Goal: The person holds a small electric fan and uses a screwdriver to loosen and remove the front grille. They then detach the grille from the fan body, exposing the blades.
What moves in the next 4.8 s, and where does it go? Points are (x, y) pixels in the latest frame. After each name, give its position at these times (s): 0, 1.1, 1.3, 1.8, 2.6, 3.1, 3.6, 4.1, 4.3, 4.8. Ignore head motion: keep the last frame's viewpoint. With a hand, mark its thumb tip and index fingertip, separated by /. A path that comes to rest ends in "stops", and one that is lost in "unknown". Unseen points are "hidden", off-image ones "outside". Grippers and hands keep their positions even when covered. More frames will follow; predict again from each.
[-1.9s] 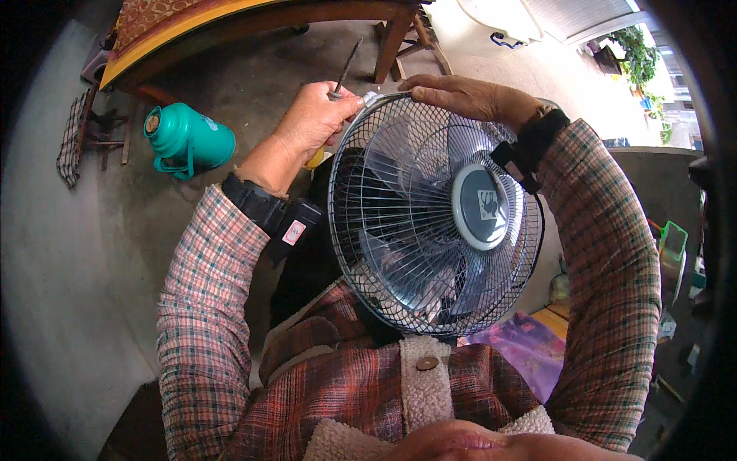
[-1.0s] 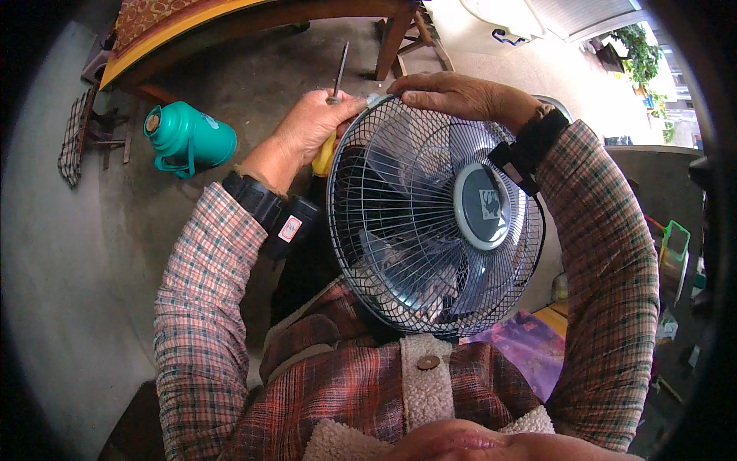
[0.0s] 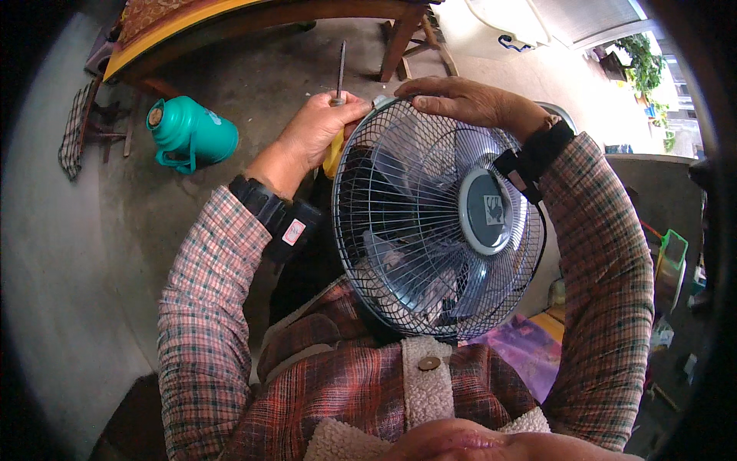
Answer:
electric fan body with translucent blades: (441, 218) (439, 217) (439, 216) (439, 216) (435, 221) (434, 219) (434, 216) (436, 212) (436, 207) (438, 200)
round wire front grille with logo badge: (464, 213) (463, 212) (463, 212) (462, 212) (464, 216) (462, 214) (462, 211) (463, 209) (461, 205) (453, 197)
yellow-handled screwdriver: (336, 108) (337, 107) (337, 105) (338, 103) (339, 105) (340, 101) (350, 95) (354, 96) (351, 94) (344, 92)
left hand: (368, 102)/(369, 108) (366, 102)/(365, 110) (366, 103)/(365, 110) (367, 102)/(363, 107) (368, 100)/(365, 102) (369, 98)/(369, 103) (382, 98)/(377, 103) (384, 105)/(377, 105) (379, 103)/(372, 104) (370, 99)/(366, 102)
right hand: (413, 106)/(401, 96) (414, 105)/(399, 97) (414, 104)/(399, 97) (413, 106)/(399, 96) (412, 111)/(396, 100) (407, 109)/(393, 97) (406, 106)/(389, 95) (407, 102)/(391, 89) (444, 78)/(428, 63) (545, 203)/(536, 195)

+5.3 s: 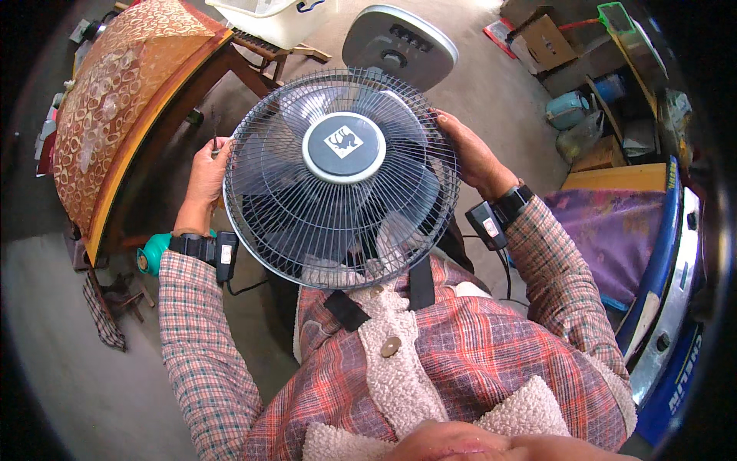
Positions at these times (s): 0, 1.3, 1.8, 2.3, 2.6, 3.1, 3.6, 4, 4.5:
electric fan body with translucent blades: (350, 167) (374, 165) (372, 163) (369, 166) stops
round wire front grille with logo badge: (343, 156) (360, 151) (358, 151) (358, 153) (361, 153) (357, 154) stops
left hand: (234, 141)/(237, 144) (241, 128)/(248, 133) stops
right hand: (439, 115)/(421, 112) (472, 114)/(454, 109) (465, 113)/(449, 109) (458, 104)/(442, 108) (452, 99)/(436, 103) (459, 103)/(444, 101) (450, 103)/(436, 103) stops

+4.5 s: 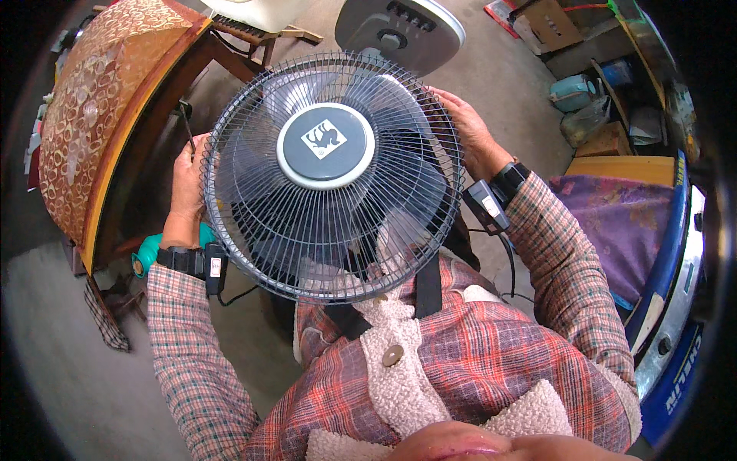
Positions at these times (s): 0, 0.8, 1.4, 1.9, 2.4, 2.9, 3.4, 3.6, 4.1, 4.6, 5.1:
round wire front grille with logo badge: (327, 153) (328, 154) (329, 153) (328, 156) (329, 157) (337, 160) (347, 164) stops
right hand: (432, 92)/(418, 90) (434, 90)/(423, 85) (431, 92)/(417, 91) (432, 94)/(421, 92) (433, 95)/(420, 91) (445, 95)/(429, 94) (451, 96)/(437, 96) stops

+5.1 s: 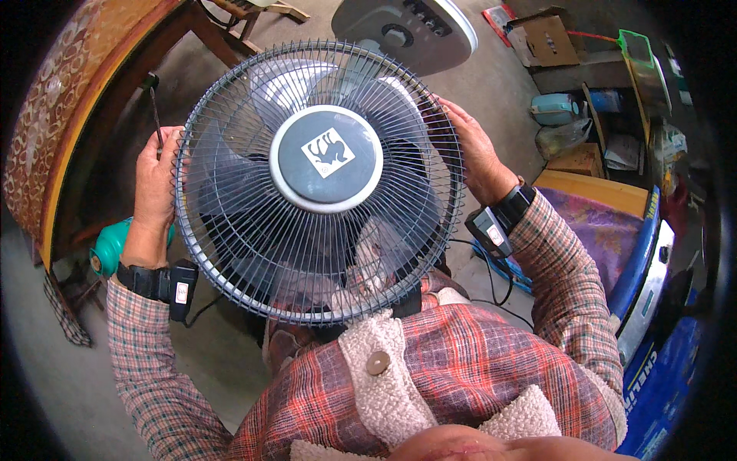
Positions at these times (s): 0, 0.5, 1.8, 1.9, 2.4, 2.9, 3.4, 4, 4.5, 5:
electric fan body with translucent blades: (327, 168) (326, 169) (323, 185) (323, 185) (318, 193) (319, 179) (315, 178) (318, 180) (320, 176) (330, 167)
round wire front grille with logo badge: (325, 165) (324, 164) (309, 155) (308, 155) (309, 149) (306, 139) (301, 138) (307, 145) (306, 150) (314, 150)
yellow-handled screwdriver: (160, 149) (159, 149) (149, 143) (148, 142) (146, 134) (150, 127) (147, 131) (150, 133) stops
left hand: (178, 129)/(185, 131) (177, 130)/(184, 131) (163, 125)/(174, 128) (163, 124)/(174, 127) (159, 117)/(172, 116) (160, 115)/(175, 114) (159, 116)/(174, 117) (160, 119)/(177, 118) (162, 123)/(175, 123) (167, 125)/(180, 126)
right hand: (443, 103)/(425, 98) (449, 117)/(430, 106) (473, 155)/(438, 134) (472, 156)/(438, 135) (467, 161)/(444, 138) (464, 149)/(442, 127) (451, 150)/(439, 126) (448, 160)/(428, 155) (446, 157)/(428, 152) (451, 160)/(436, 158)

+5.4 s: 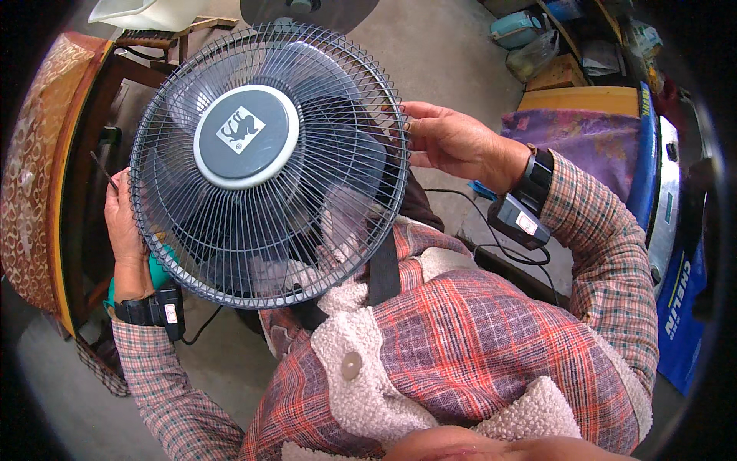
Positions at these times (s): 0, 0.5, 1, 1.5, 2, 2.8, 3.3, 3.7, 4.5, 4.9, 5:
electric fan body with translucent blades: (269, 159) (270, 154) (268, 153) (268, 154) (251, 161) (259, 160) (260, 165) (259, 165) (258, 170) stops
round wire front grille with logo badge: (252, 144) (252, 140) (250, 138) (250, 144) (250, 145) (296, 104) (488, 54) (502, 67) hidden hidden hidden
right hand: (402, 127)/(381, 114) (402, 117)/(388, 98) (402, 117)/(389, 94) (401, 94)/(384, 94) (403, 78)/(381, 84) (480, 63)/(460, 55) (615, 111)/(607, 96) (597, 86)/(581, 69) (376, 105)/(367, 104) (379, 73)/(361, 83) (379, 74)/(364, 80)

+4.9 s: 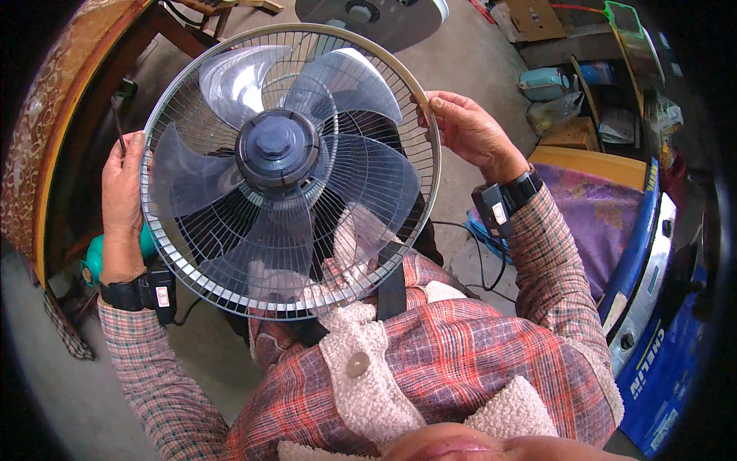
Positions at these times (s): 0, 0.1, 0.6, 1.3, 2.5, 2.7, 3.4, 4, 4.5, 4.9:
yellow-handled screwdriver: (124, 153) (124, 152) (121, 152) (125, 147) (128, 155) (128, 159) (124, 173) (125, 184) stops
left hand: (141, 134)/(147, 136) (139, 132)/(146, 135) (139, 133)/(144, 134) (141, 128)/(149, 130) (145, 129)/(150, 135) (144, 131)/(149, 138) (141, 147)/(146, 152) (141, 159)/(148, 162) (140, 155)/(147, 160) (145, 159)/(149, 165)
right hand: (434, 96)/(414, 100) (435, 97)/(417, 98) (428, 95)/(413, 99) (433, 92)/(417, 99) (402, 73)/(396, 80) (390, 64)/(388, 74) (353, 41)/(354, 49) (242, 39)/(241, 37) (206, 58)/(204, 59) (194, 74)/(191, 73)

